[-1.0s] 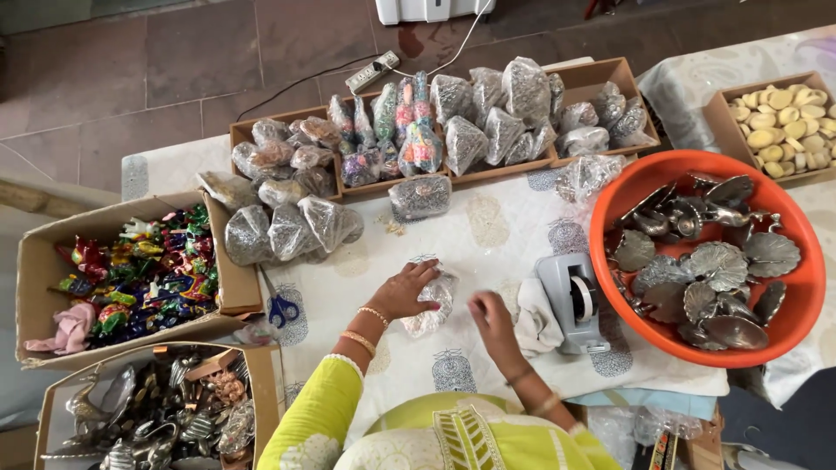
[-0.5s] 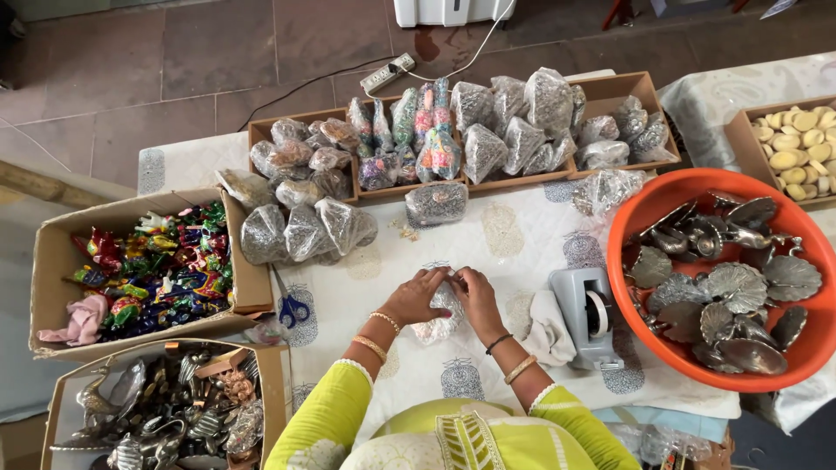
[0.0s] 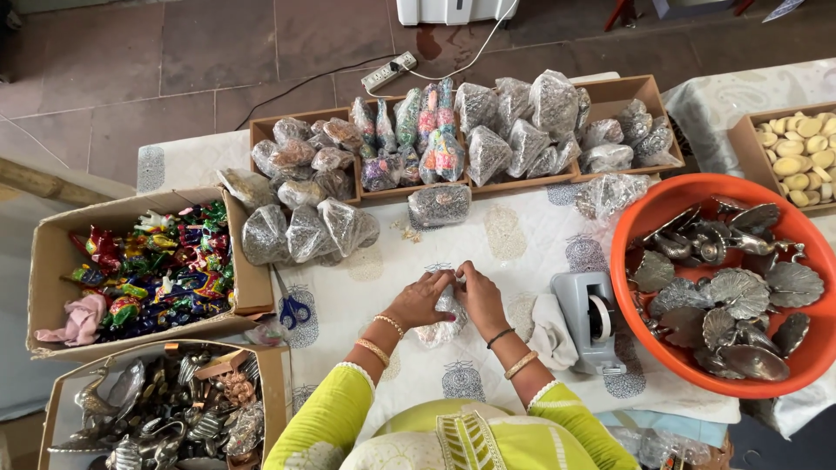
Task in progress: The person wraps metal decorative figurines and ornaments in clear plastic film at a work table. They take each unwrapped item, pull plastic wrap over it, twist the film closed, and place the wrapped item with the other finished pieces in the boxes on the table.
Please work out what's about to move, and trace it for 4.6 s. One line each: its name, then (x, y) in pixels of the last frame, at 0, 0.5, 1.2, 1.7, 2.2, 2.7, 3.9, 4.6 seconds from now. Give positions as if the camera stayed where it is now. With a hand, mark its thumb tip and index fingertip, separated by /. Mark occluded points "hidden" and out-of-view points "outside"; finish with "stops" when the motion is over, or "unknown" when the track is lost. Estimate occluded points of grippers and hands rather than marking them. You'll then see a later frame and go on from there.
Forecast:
figurine wrapped in clear plastic: (441, 315) (441, 317) (441, 314) (440, 317) (443, 314) (446, 313) (451, 299) (449, 293)
left hand: (454, 321)/(452, 280) (453, 321)/(449, 281) (452, 321)/(446, 280) (455, 323)/(452, 277) (455, 321)/(453, 277) (454, 319)/(457, 273) (439, 333)/(437, 270) (441, 318)/(422, 280)
right hand: (455, 284)/(462, 275) (456, 287)/(459, 276) (457, 287)/(460, 272) (454, 283)/(458, 277) (465, 280)/(465, 272) (474, 297)/(473, 277) (462, 292)/(451, 292) (480, 304)/(461, 295)

